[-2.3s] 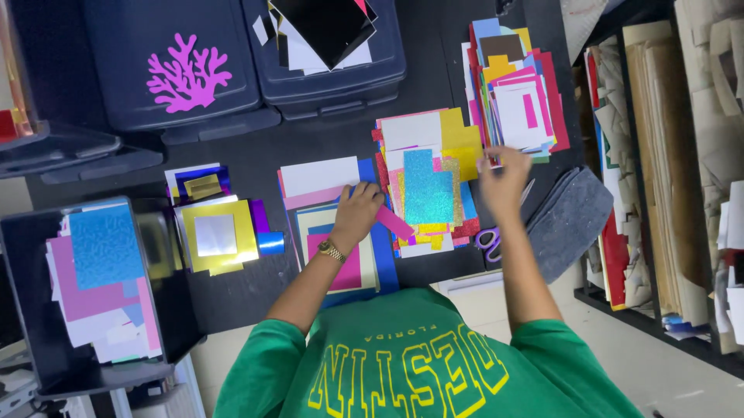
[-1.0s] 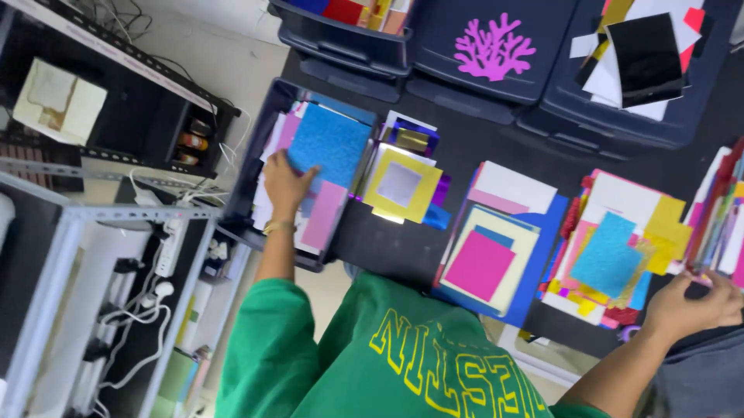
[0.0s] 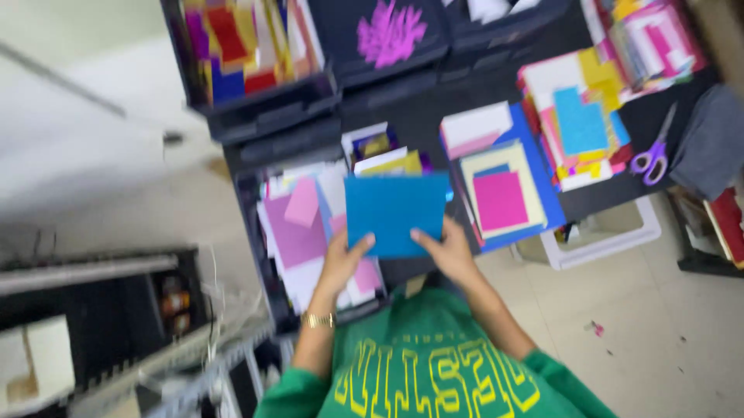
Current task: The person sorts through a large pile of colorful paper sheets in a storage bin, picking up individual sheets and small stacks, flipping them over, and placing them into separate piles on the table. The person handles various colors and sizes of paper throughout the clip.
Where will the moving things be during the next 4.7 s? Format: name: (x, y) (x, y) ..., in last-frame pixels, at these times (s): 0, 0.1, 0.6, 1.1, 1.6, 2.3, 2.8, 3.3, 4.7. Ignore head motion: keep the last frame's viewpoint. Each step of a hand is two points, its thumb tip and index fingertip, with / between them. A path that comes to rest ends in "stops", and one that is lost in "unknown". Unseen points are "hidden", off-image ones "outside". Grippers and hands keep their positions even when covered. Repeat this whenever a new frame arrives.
blue glitter sheet: (395, 214) (415, 220) (540, 216) (503, 211) (504, 212) (497, 215) (497, 215) (497, 215) hidden
large purple-pink sheet: (293, 235) (293, 235) (293, 235) (293, 235) (293, 235) (293, 235) (298, 230) (299, 230) (506, 198)
left hand: (375, 235)/(372, 222) (379, 238)/(379, 230) (360, 222)/(367, 213) (309, 242)/(310, 231) (333, 211)/(282, 208) (347, 219)/(325, 201) (304, 250)/(275, 234) (313, 259)/(283, 232) (289, 300)/(305, 292)
right hand: (413, 235)/(418, 215) (430, 236)/(434, 224) (556, 233)/(564, 227) (523, 219)/(538, 212) (528, 217)/(538, 202) (508, 243)/(513, 231) (466, 226)/(466, 217) (464, 226)/(462, 218) (528, 201)/(531, 177)

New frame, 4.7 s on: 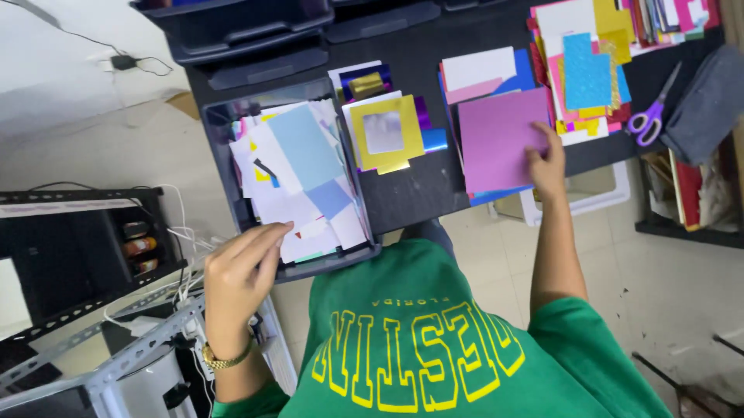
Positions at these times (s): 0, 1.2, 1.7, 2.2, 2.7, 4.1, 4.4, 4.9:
stack of paper strips with pink top: hidden hidden hidden hidden hidden (342, 204) (314, 204) (420, 238)
left hand: (275, 239)/(293, 230) (341, 141)/(323, 130) (343, 145)/(330, 137) (345, 152)/(334, 139) (342, 155)/(321, 132) (342, 174)/(330, 143) (297, 174)/(241, 143) (421, 241)/(420, 210)
right hand: (528, 145)/(535, 119) (523, 158)/(546, 141) (502, 172)/(520, 155) (502, 174)/(517, 158) (498, 172)/(512, 155) (488, 186)/(501, 169) (469, 161)/(481, 141) (445, 153)/(427, 157)

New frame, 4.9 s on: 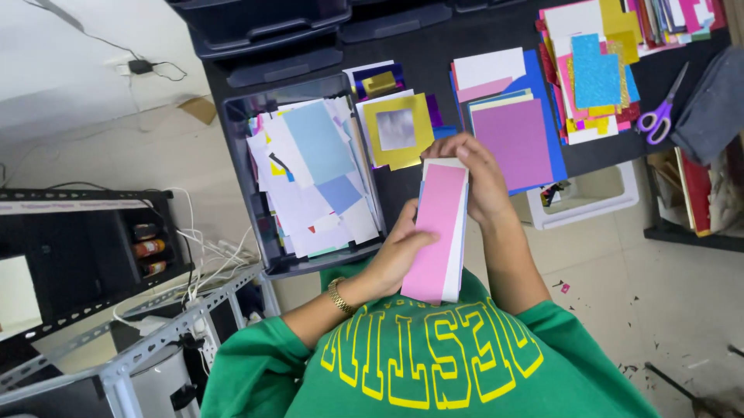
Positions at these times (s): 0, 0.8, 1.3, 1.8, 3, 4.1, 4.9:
stack of paper strips with pink top: (437, 232) (485, 160) (732, 6) outside hidden hidden hidden
bunch of white sheets: (286, 151) (286, 151) (286, 151) (286, 151) (286, 151) (308, 132) (277, 169)
periwinkle blue paper strip: (338, 194) (338, 194) (338, 194) (338, 194) (338, 194) (354, 189) (349, 228)
pale blue sheet: (319, 142) (319, 142) (319, 142) (319, 142) (319, 142) (335, 134) (332, 143)
left hand: (438, 236)/(436, 206) (488, 174)/(477, 145) (545, 124)/(534, 98) (486, 133)/(468, 119) (327, 172)/(298, 168) (326, 154)/(318, 141) (277, 205)/(278, 197)
right hand: (462, 148)/(443, 153) (506, 178)/(516, 162) (727, 25)/(740, 8) outside (656, 94)/(654, 114) (536, 161)/(534, 152) (371, 199)/(361, 174)

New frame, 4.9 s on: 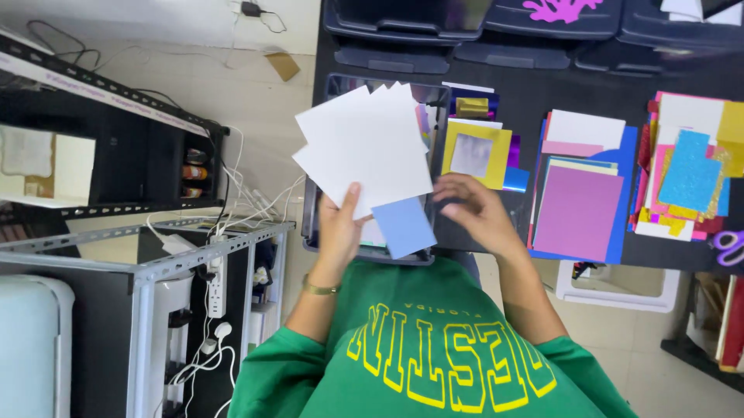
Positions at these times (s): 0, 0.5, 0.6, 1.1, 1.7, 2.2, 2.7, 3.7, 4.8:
bunch of white sheets: (364, 149) (293, 118) (332, 128) (478, 263) (481, 269) (497, 255) (601, 226) (671, 245) (615, 204)
periwinkle blue paper strip: (403, 226) (437, 196) (430, 192) (397, 201) stops
narrow white paper strip: hidden hidden hidden hidden (630, 261) (581, 292) (690, 298) outside (630, 316)
left hand: (355, 182)/(357, 175) (304, 159)/(300, 151) (332, 168)/(322, 156) (446, 257)/(446, 213) (455, 268)/(460, 228) (468, 263)/(473, 225) (565, 239)/(564, 217) (661, 256)/(655, 223) (613, 221)/(612, 188)
right hand: (442, 210)/(439, 182) (451, 229)/(450, 215) (452, 216)/(460, 193) (542, 245)/(504, 213) (733, 307)/(683, 283) (551, 280)/(547, 282) (670, 271)/(676, 274) outside/(743, 269) (634, 309)/(637, 305)

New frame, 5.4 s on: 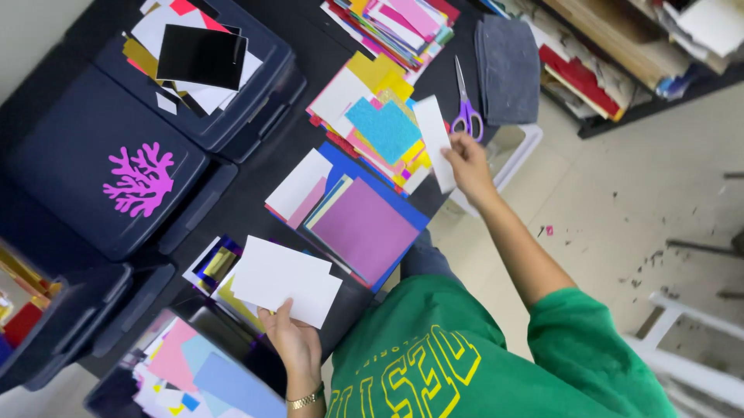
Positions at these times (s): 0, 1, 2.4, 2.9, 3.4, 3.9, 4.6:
bunch of white sheets: (285, 280) (358, 246) (366, 237) stops
periwinkle blue paper strip: (236, 390) (236, 390) (236, 390) (236, 390) (239, 404) outside (292, 401)
pale blue sheet: (203, 358) (203, 358) (203, 358) (203, 358) (203, 358) (166, 407) (329, 373)
narrow white paper strip: (435, 142) (403, 16) (403, 16) (403, 16) hidden hidden hidden
left hand: (290, 301)/(263, 287) (356, 261)/(332, 253) (372, 260)/(345, 255) (267, 351)/(251, 343) (225, 397)/(194, 416) outside outside/(276, 390)
right hand: (442, 150)/(444, 149) (442, 14)/outside (386, 239)/(364, 213) (387, 246)/(368, 230) (367, 287)/(363, 266) (287, 359)/(272, 341) (308, 362)/(298, 330)

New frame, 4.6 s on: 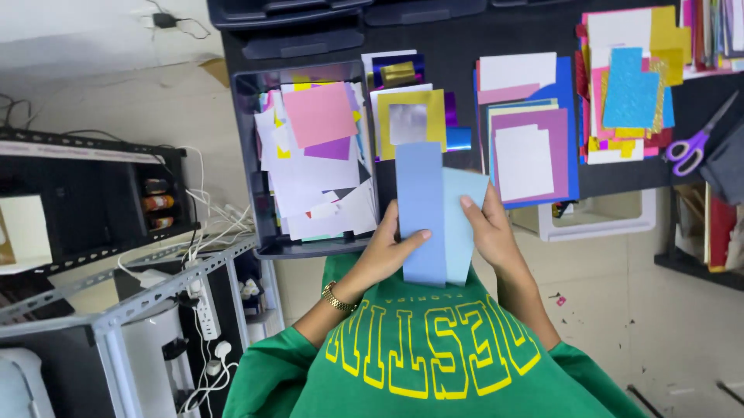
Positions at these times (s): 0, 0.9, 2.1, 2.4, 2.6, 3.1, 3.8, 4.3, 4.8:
periwinkle blue paper strip: (421, 214) (371, 191) (195, 173) (181, 156) (183, 195) (188, 293) (202, 287) (199, 291) (208, 284)
pale blue sheet: (463, 221) (411, 198) (245, 176) (228, 190) (216, 200) (185, 226) (183, 223) (145, 236) (170, 222)
large lavender-white sheet: (308, 174) (308, 174) (297, 149) (209, 166) (187, 176) (188, 233) (187, 220) (154, 241) (172, 224)
grey-white sheet: hidden hidden hidden hidden hidden hidden (242, 183) (268, 189) (288, 145)
left hand: (436, 231)/(415, 195) (386, 225)/(357, 192) (204, 203)/(191, 179) (210, 207)/(209, 186) (210, 208)/(202, 186) (167, 231)/(154, 230) (147, 247)/(180, 229) (148, 252)/(140, 222) (158, 240)/(153, 210)
right hand: (463, 196)/(471, 168) (454, 176)/(449, 164) (373, 187)/(375, 183) (323, 203)/(326, 200) (301, 209)/(303, 206) (302, 190)/(286, 210) (211, 242)/(213, 209) (266, 197)/(277, 163) (340, 170)/(335, 159)

